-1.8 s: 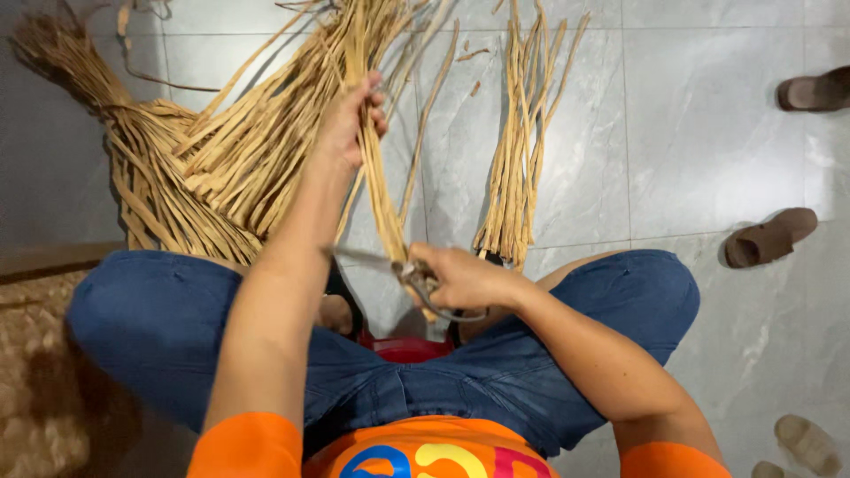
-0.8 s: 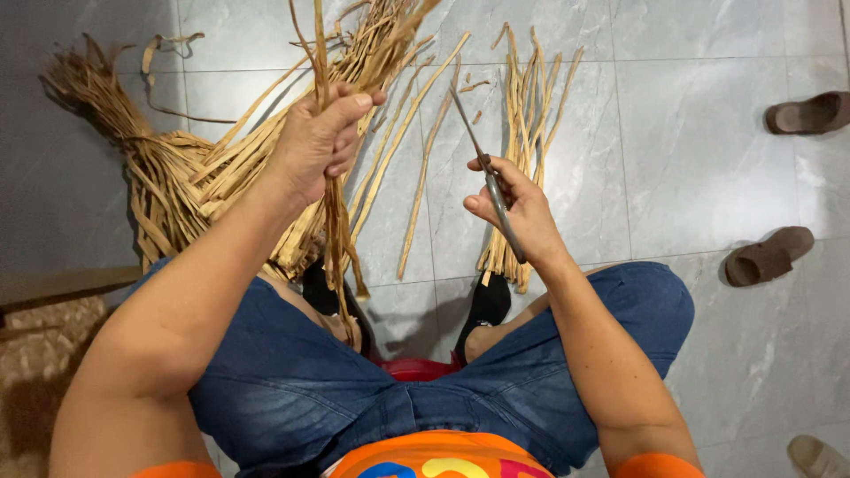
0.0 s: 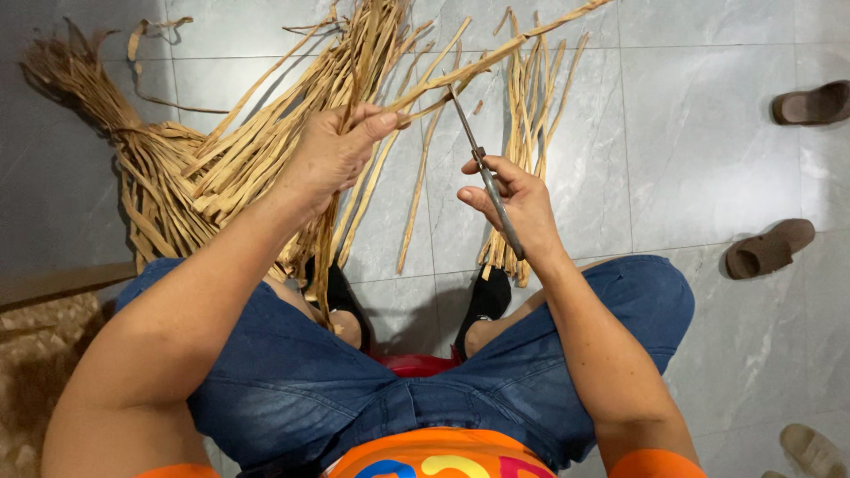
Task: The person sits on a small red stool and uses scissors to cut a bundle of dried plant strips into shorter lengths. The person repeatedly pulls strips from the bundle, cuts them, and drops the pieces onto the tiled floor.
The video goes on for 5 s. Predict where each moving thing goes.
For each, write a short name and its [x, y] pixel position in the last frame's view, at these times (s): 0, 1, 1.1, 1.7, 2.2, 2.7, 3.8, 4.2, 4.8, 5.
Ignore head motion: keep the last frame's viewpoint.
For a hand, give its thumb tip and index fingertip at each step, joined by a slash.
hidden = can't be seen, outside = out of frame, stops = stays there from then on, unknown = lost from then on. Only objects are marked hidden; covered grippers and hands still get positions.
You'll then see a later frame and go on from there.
metal scissors: [482, 162] [488, 164] [484, 170] [462, 165] [460, 172] [457, 174] [574, 126] [556, 123] [538, 120] [542, 122]
small bunch of dried strips: [345, 146] [337, 144] [336, 141] [385, 151] [384, 148] [391, 151] [347, 160] [339, 167] [353, 190] [346, 185]
left hand: [394, 120]/[400, 130] [387, 126]/[380, 136] [382, 113]/[380, 120] [415, 151]/[411, 142] [417, 147]/[413, 135] [416, 155]/[411, 149] [384, 164]/[389, 170] [371, 172]/[377, 174] [387, 196]/[386, 198] [391, 187]/[390, 182]
right hand: [459, 194]/[467, 171] [467, 196]/[476, 186] [463, 202]/[474, 188] [446, 204]/[470, 158] [443, 208]/[460, 174] [439, 209]/[460, 177] [545, 142]/[553, 118] [525, 138]/[530, 130] [507, 146]/[517, 129] [514, 140]/[522, 130]

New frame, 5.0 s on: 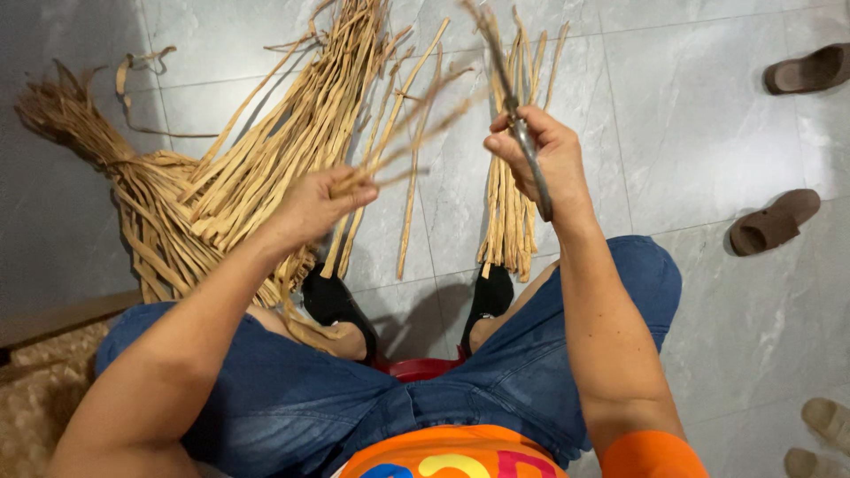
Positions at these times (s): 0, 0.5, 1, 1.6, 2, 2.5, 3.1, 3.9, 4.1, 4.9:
metal scissors: [515, 117] [408, 204] [477, 172] [538, 150] [553, 83] [581, 104] [461, 171] [441, 172] [456, 172] [414, 221]
small bunch of dried strips: [332, 197] [346, 176] [469, 149] [502, 150] hidden hidden hidden hidden hidden hidden
thin bunch of dried strips: [382, 143] [382, 143] [382, 143] [380, 133] [387, 132] [398, 148] [405, 120] [366, 104] [371, 97] [384, 166]
left hand: [375, 194]/[375, 189] [328, 80]/[349, 110] [349, 112]/[339, 103] [363, 220]/[338, 207] [403, 238]/[360, 210] [402, 217]/[400, 216] [413, 140]/[425, 123] [397, 131]/[402, 116] [408, 157]/[416, 149] [361, 113]/[370, 104]
right hand: [489, 137]/[497, 126] [378, 232]/[390, 191] [457, 176]/[473, 160] [514, 158]/[538, 164] [528, 93]/[549, 84] [552, 121]/[563, 111] [446, 205]/[462, 179] [422, 211]/[437, 183] [433, 194]/[452, 172] [402, 250]/[401, 227]

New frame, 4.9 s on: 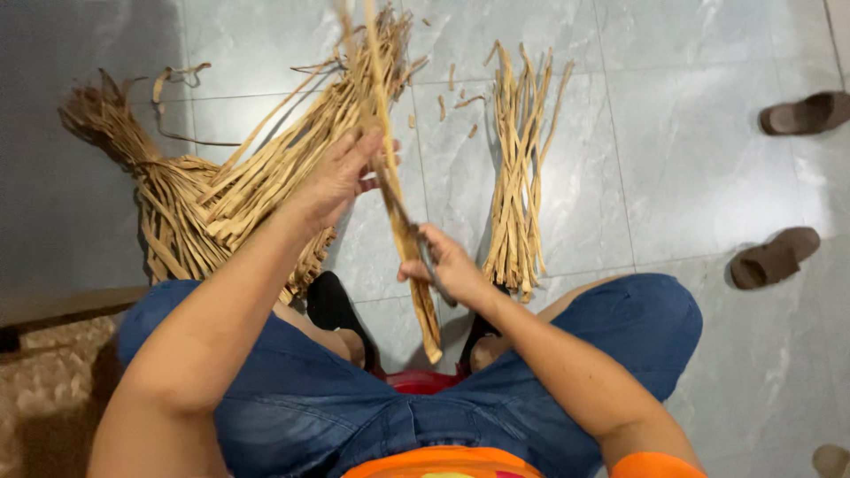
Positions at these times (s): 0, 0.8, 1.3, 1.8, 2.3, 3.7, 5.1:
metal scissors: [417, 239] [483, 173] [481, 162] [478, 163] [525, 147] [407, 231] [601, 133]
thin bunch of dried strips: [393, 186] [358, 156] [368, 181] [368, 190] [343, 187] [356, 167] hidden
left hand: [374, 135]/[383, 126] [366, 153]/[378, 146] [381, 184]/[378, 170] [384, 193]/[377, 176] [366, 181]/[368, 177] [316, 97]/[341, 102] [311, 229]/[297, 209]
right hand: [404, 267]/[404, 244] [461, 206]/[468, 164] [458, 190]/[464, 170] [454, 196]/[468, 170] [490, 166]/[501, 152] [393, 247]/[399, 221] [569, 152]/[585, 142]

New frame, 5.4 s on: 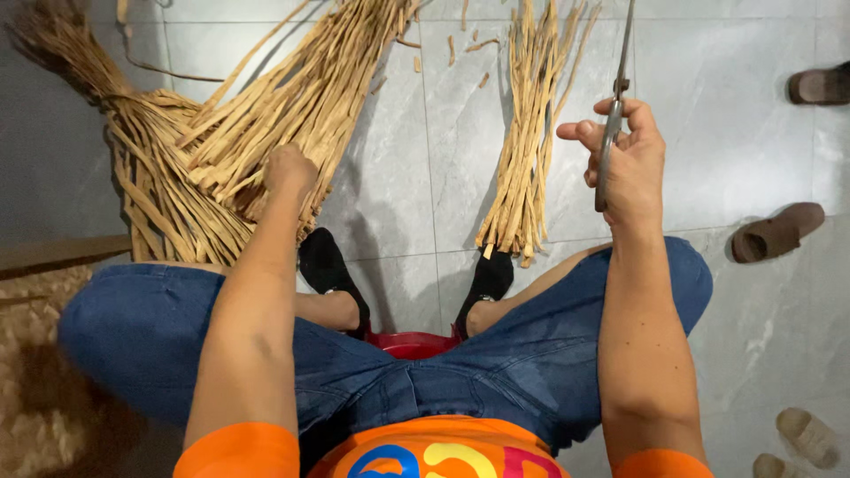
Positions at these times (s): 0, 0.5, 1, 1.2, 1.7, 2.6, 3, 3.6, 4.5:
metal scissors: [619, 96] [592, 99] [513, 126] [513, 126] [511, 128] [469, 152] [444, 163] [423, 225] [426, 268]
thick bunch of dried strips: hidden [337, 94] [331, 110] [332, 115] [322, 103] [336, 94] [353, 84] [330, 115] [297, 122]
left hand: [302, 164]/[298, 152] [338, 125]/[349, 127] [329, 145]/[331, 136] [329, 156]/[322, 151] [320, 151]/[309, 137] [342, 87]/[343, 67] [377, 94]/[377, 72] [292, 25]/[302, 3] outside
right hand: [583, 122]/[602, 108] [557, 130]/[576, 114] [490, 158]/[504, 137] [490, 160]/[504, 140] [490, 163]/[503, 142] [452, 183]/[459, 167] [421, 197]/[435, 173] [406, 248]/[407, 232] [417, 295]/[415, 273]

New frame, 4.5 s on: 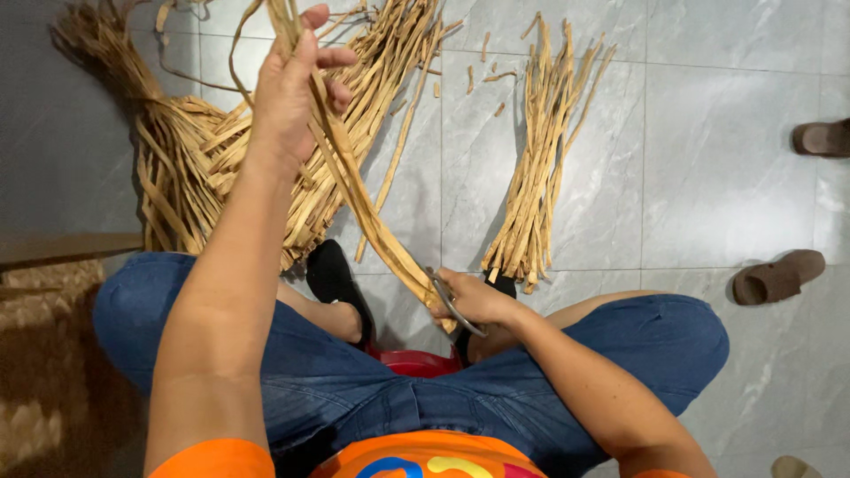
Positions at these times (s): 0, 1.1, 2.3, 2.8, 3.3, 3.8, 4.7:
metal scissors: [438, 285] [577, 132] [817, 165] [620, 119] [652, 109] [542, 158] [513, 160]
thick bunch of dried strips: [332, 139] [450, 189] [390, 150] [453, 145] [457, 163] [389, 144] [399, 147]
left hand: [304, 27]/[326, 11] [465, 193]/[478, 193] [394, 136]/[410, 151] [457, 147]/[474, 168] [455, 176]/[467, 188] [401, 141]/[414, 151] [420, 160]/[429, 153]
right hand: [428, 311]/[427, 290] [525, 149]/[558, 134] [779, 163]/[782, 149] [549, 124]/[571, 105] [577, 104]/[597, 87] [513, 190]/[529, 147] [488, 186]/[497, 161]

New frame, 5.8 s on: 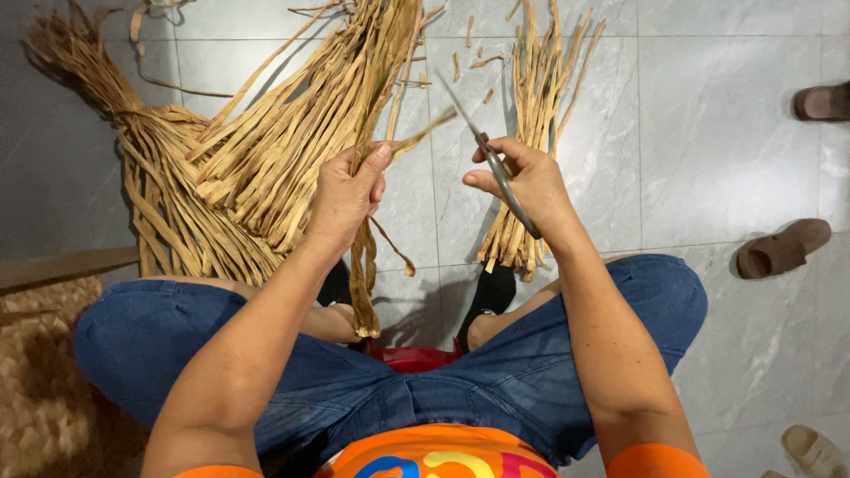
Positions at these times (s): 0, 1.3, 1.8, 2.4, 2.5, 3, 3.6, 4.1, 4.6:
metal scissors: [487, 150] [502, 143] [520, 135] [519, 132] [514, 134] [509, 147] [506, 142] [500, 135] [507, 129]
thick bunch of dried strips: [367, 146] [367, 152] [357, 152] [377, 161] [374, 163] [368, 155] [374, 166] [371, 163] [383, 183]
left hand: [385, 146]/[398, 152] [369, 141]/[381, 155] [366, 144]/[371, 140] [392, 165]/[395, 162] [387, 163]/[392, 164] [376, 163]/[382, 153] [387, 173]/[390, 156] [384, 171]/[390, 169] [398, 188]/[405, 181]
right hand: [465, 179]/[479, 161] [475, 176]/[491, 150] [489, 164]/[504, 139] [488, 165]/[506, 138] [485, 167]/[502, 140] [487, 180]/[493, 155] [488, 172]/[489, 158] [477, 169]/[484, 151] [482, 163]/[490, 144]

